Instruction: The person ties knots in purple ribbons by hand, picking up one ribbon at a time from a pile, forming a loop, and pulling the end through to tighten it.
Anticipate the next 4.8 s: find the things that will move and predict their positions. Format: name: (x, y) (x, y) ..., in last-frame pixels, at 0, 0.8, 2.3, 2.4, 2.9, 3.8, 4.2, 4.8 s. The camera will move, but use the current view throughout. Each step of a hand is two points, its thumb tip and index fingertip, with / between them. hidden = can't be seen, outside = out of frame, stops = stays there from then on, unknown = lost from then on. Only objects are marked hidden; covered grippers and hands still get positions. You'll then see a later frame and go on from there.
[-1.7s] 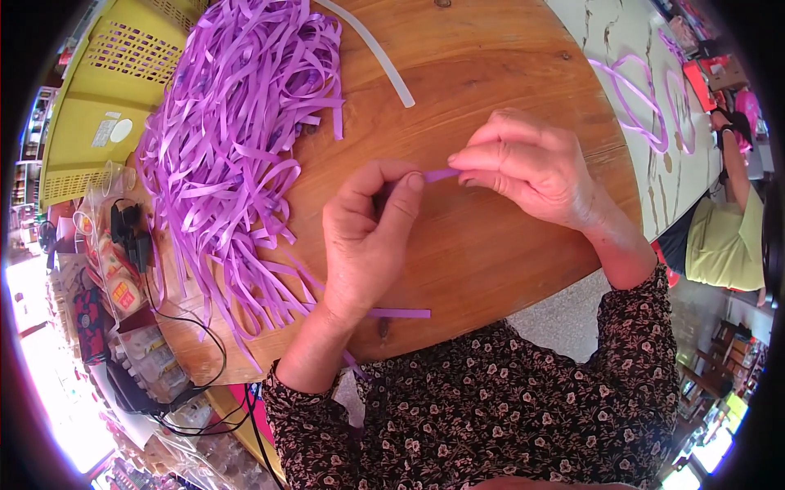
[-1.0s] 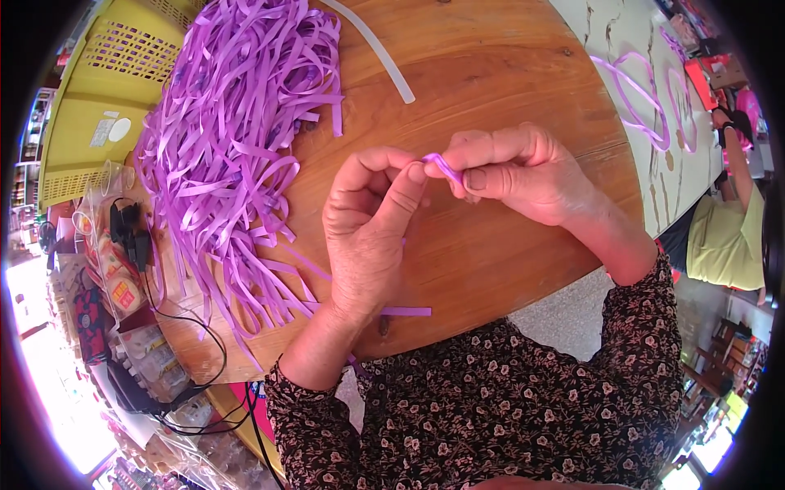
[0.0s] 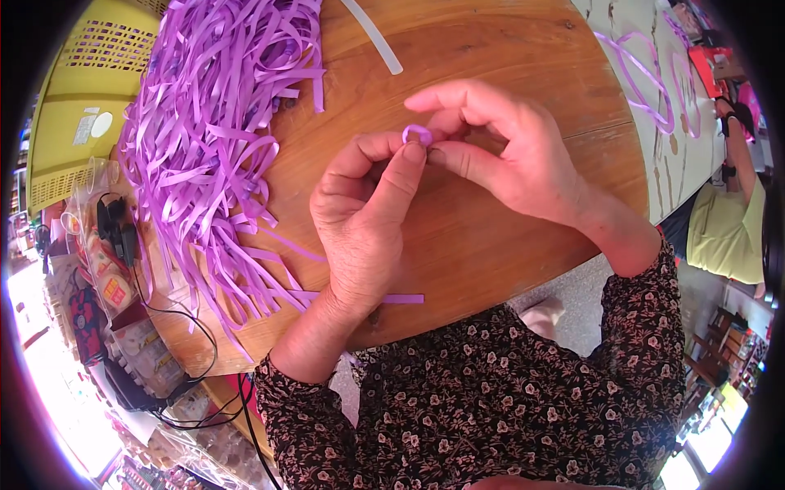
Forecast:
purple ribbon with small clasp ends: (417, 132) (429, 151) (439, 142) (435, 142) (433, 142) (420, 144) (431, 145) (435, 141)
left hand: (414, 151)/(417, 141) (422, 154)/(421, 151) (434, 160)/(433, 141) (428, 155)/(430, 139) (422, 151)/(425, 140) (411, 149)/(412, 143) (423, 154)/(426, 140) (425, 167)/(420, 139)
right hand: (439, 149)/(423, 121) (453, 141)/(435, 110) (458, 133)/(448, 134) (453, 134)/(441, 138) (447, 140)/(441, 145) (450, 149)/(438, 138) (453, 147)/(452, 137) (462, 130)/(465, 129)

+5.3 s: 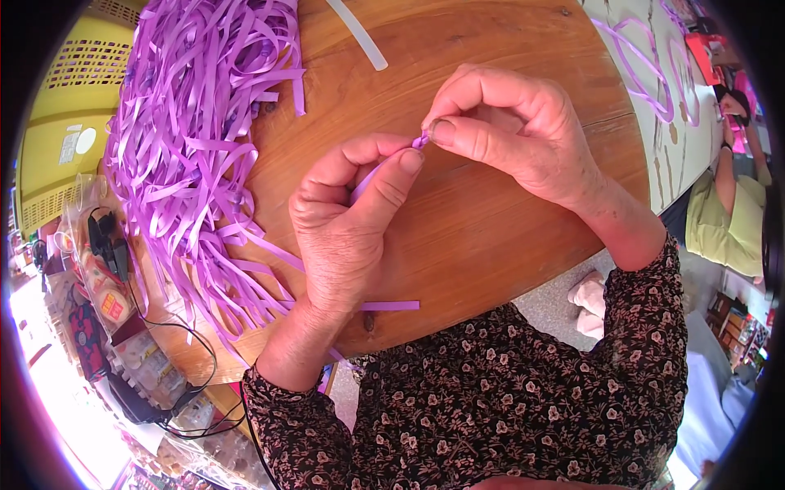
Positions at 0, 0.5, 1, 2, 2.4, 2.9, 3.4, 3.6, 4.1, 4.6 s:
purple ribbon with small clasp ends: (417, 143) (375, 183) (386, 188) (472, 92) (402, 77) (519, 88) (366, 198) (429, 114) (492, 69) (489, 47)
left hand: (408, 168)/(405, 141) (416, 172)/(416, 147) (417, 165)/(424, 159) (384, 188)/(383, 180) (255, 222)/(248, 202) (337, 221)/(349, 216) (296, 232)/(295, 224) (214, 237)/(212, 229) (142, 248)/(142, 235) (106, 242)/(105, 231)
right hand: (446, 135)/(441, 130) (443, 174)/(419, 143) (454, 169)/(433, 145) (648, 19)/outside outside (390, 232)/(342, 212) (454, 175)/(455, 168) (582, 81)/(589, 74) (659, 72)/(662, 71) (672, 55)/(663, 42)

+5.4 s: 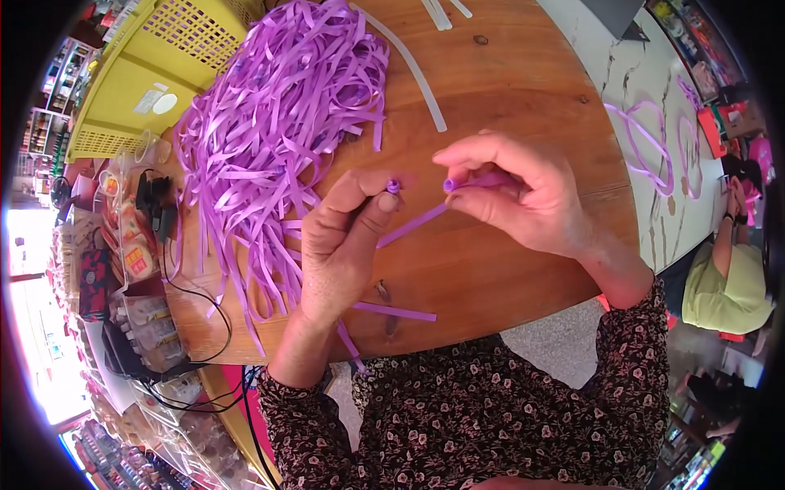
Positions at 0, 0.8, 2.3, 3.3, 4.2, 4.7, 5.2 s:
purple ribbon with small clasp ends: (417, 222) (433, 216) (402, 247) (417, 216) (415, 198) stops
left hand: (390, 198)/(404, 178) (415, 229)/(422, 226) (425, 229)/(419, 215) (404, 216)/(393, 194) (397, 213)/(392, 191) (404, 210)/(402, 193) (409, 211)/(406, 200)
right hand: (459, 199)/(439, 151) (432, 234)/(421, 208) (436, 224)/(406, 167) (438, 196)/(425, 179) (440, 203)/(426, 181) (436, 207)/(425, 193) (435, 205)/(425, 190)

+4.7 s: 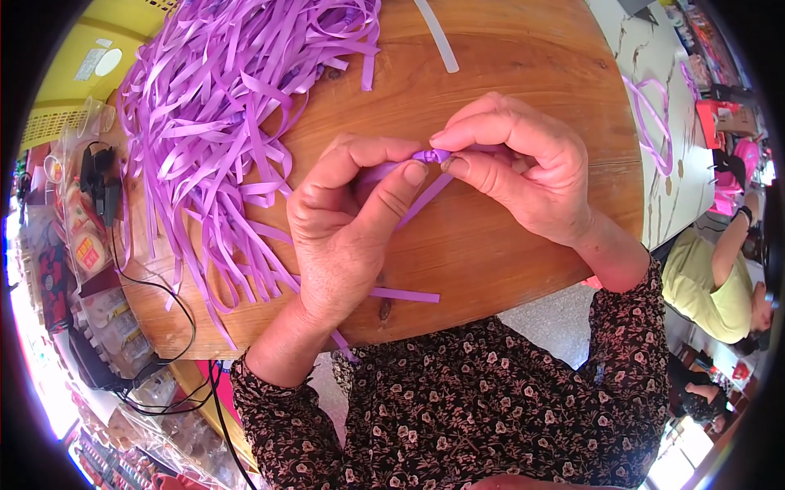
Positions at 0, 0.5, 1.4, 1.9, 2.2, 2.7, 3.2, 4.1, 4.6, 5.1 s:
purple ribbon with small clasp ends: (430, 157) (433, 158) (441, 175) (447, 187) (443, 169) (440, 163) (446, 170) (442, 133) (437, 159) (440, 162)
left hand: (413, 170)/(412, 147) (419, 171)/(417, 156) (428, 185)/(417, 183) (421, 196)/(421, 190) (431, 188)/(427, 177) (432, 174)/(432, 155) (435, 181)/(434, 168) (410, 229)/(430, 182) (419, 175)/(417, 161) (423, 174)/(423, 153)
right hand: (456, 167)/(447, 148) (455, 164)/(447, 145) (453, 186)/(448, 160) (457, 198)/(451, 164) (457, 187)/(450, 143) (458, 179)/(452, 149) (468, 183)/(458, 147) (455, 178)/(461, 209) (454, 175)/(443, 132) (462, 170)/(454, 147)

